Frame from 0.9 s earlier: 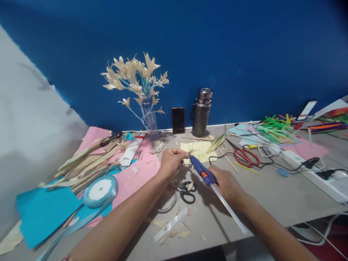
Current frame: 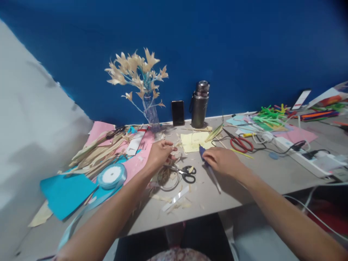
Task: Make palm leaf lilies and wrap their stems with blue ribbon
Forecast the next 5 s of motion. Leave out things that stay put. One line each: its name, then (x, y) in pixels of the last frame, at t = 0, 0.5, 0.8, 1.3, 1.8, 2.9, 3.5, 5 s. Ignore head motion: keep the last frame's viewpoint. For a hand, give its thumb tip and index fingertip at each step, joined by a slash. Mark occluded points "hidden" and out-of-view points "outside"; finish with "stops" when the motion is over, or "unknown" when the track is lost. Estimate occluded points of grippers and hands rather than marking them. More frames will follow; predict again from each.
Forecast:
blue hot glue gun: (204, 154) (216, 160) stops
left hand: (174, 149)/(173, 145) (172, 155)/(170, 150) (171, 155)/(170, 150) (174, 157)/(172, 151) (172, 156)/(171, 150) (174, 154)/(171, 150) stops
right hand: (207, 156)/(205, 159) (193, 168)/(189, 168) (191, 172)/(191, 174) (194, 150)/(195, 151) (194, 146)/(195, 145) (186, 153)/(182, 153) (179, 151)/(176, 153) (179, 150)/(178, 152)

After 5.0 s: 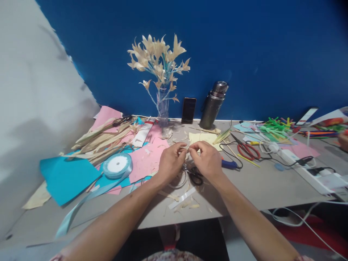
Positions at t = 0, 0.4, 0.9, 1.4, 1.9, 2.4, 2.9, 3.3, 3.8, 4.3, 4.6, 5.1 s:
palm leaf lily: (187, 149) (188, 148) (195, 149) (198, 149) (199, 154) (200, 154) (212, 154) (205, 158) (200, 159) (200, 159) (199, 159) (197, 157)
left hand: (188, 151)/(189, 146) (186, 149)/(184, 138) (194, 151)/(189, 139) (196, 153)/(192, 144) (197, 158)/(196, 153) (191, 154)/(197, 150) (182, 145)/(177, 152) (196, 158)/(193, 150) (200, 163)/(197, 159) (198, 159)/(197, 159) (199, 158)/(195, 157) (196, 156)/(191, 154)
right hand: (192, 148)/(190, 149) (197, 148)/(199, 146) (196, 154)/(203, 137) (203, 155)/(203, 147) (203, 156)/(202, 151) (203, 157)/(204, 153) (215, 156)/(214, 153) (209, 160)/(209, 158) (203, 162)/(202, 159) (202, 161)/(201, 159) (204, 160)/(202, 158) (203, 160)/(198, 160)

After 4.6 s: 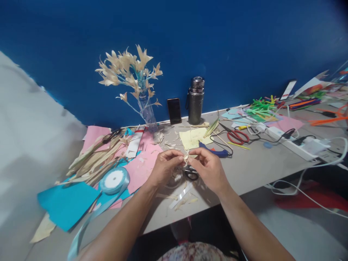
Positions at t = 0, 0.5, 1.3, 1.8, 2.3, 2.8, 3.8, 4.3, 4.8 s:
left hand: (185, 158)/(183, 157) (182, 157)/(179, 156) (184, 159)/(182, 158) (181, 161)/(179, 158) (182, 163)/(179, 161) (184, 164)/(181, 162) (188, 162)/(185, 161) (190, 164)/(187, 163) (189, 162)/(184, 163)
right hand: (190, 159)/(189, 156) (189, 158)/(184, 160) (192, 159)/(189, 161) (194, 163)/(195, 155) (191, 167)/(191, 159) (195, 168)/(193, 157) (195, 159)/(194, 161) (198, 158)/(197, 161) (194, 159)/(192, 162)

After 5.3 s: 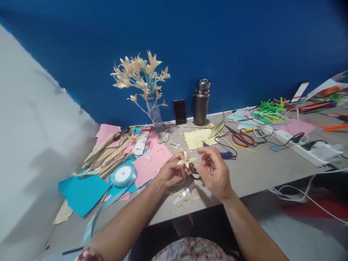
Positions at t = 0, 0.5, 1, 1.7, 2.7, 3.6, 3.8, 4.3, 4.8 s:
palm leaf lily: (187, 161) (189, 162) (189, 162) (183, 153) (168, 137) (173, 147) (179, 151) (187, 149) (184, 151)
left hand: (187, 166)/(183, 162) (189, 165)/(183, 164) (190, 165)/(186, 162) (187, 154)/(186, 157) (172, 138)/(169, 143) (177, 152)/(173, 157) (179, 150)/(177, 151) (183, 149)/(184, 149) (180, 149)/(180, 151)
right hand: (198, 164)/(198, 154) (193, 168)/(191, 169) (193, 165)/(191, 169) (194, 153)/(193, 157) (194, 134)/(190, 137) (208, 167)/(204, 174) (202, 170)/(200, 175) (203, 170)/(199, 174) (199, 168)/(199, 178)

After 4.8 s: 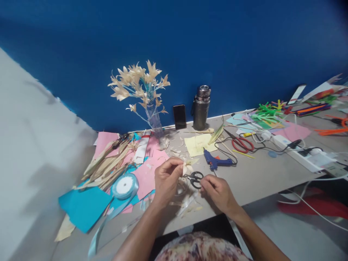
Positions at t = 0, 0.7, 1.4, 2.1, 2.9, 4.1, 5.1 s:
palm leaf lily: (187, 166) (167, 163) (138, 185) (179, 202) (164, 194) (177, 217) (164, 204)
black-handled scissors: (194, 178) (188, 178) (190, 178) (195, 171) (182, 166) (182, 166) (191, 170)
thin roll of white tape: (181, 188) (181, 188) (181, 188) (181, 188) (177, 186) (195, 169) (175, 170)
left hand: (183, 164)/(183, 166) (171, 165)/(169, 166) (142, 186)/(141, 186) (180, 201)/(177, 204) (169, 196)/(164, 198) (174, 210)/(175, 214) (161, 199)/(161, 203)
right hand: (202, 179)/(201, 189) (193, 177)/(189, 180) (194, 174)/(194, 176) (201, 176)/(198, 171) (185, 174)/(183, 175) (193, 162)/(195, 170) (196, 174)/(197, 174)

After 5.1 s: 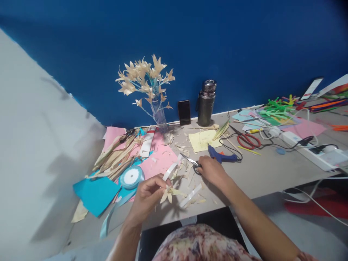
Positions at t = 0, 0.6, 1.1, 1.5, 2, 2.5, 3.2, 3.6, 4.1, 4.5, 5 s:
palm leaf lily: (169, 193) (167, 193) (171, 199) (174, 192) (178, 169) (161, 155) (172, 151) (175, 153) (172, 151) (176, 153) (183, 157)
black-handled scissors: (195, 164) (195, 173) (192, 173) (195, 168) (194, 174) stops
thin roll of white tape: (180, 163) (174, 163) (180, 166) (177, 168) (172, 171) (168, 173) (168, 173) (168, 173) (168, 173) (168, 173) hidden
short piece of white tape: hidden hidden hidden (172, 172) hidden hidden (181, 158) (186, 150) (192, 152) (192, 152) (192, 155)
left hand: (166, 188)/(166, 192) (163, 187)/(165, 191) (169, 193)/(170, 196) (174, 187)/(172, 193) (177, 167)/(176, 170) (165, 160)/(164, 158) (177, 155)/(180, 153) (181, 155)/(180, 153) (172, 153)/(173, 153) (166, 156)/(170, 151) (173, 156)/(172, 168)
right hand: (200, 168)/(201, 169) (196, 186)/(199, 181) (190, 182)/(198, 183) (199, 172)/(202, 176) (198, 180)/(203, 181) (201, 181)/(202, 174) (187, 165)/(186, 159) (190, 150)/(191, 153) (193, 152)/(194, 155) stops

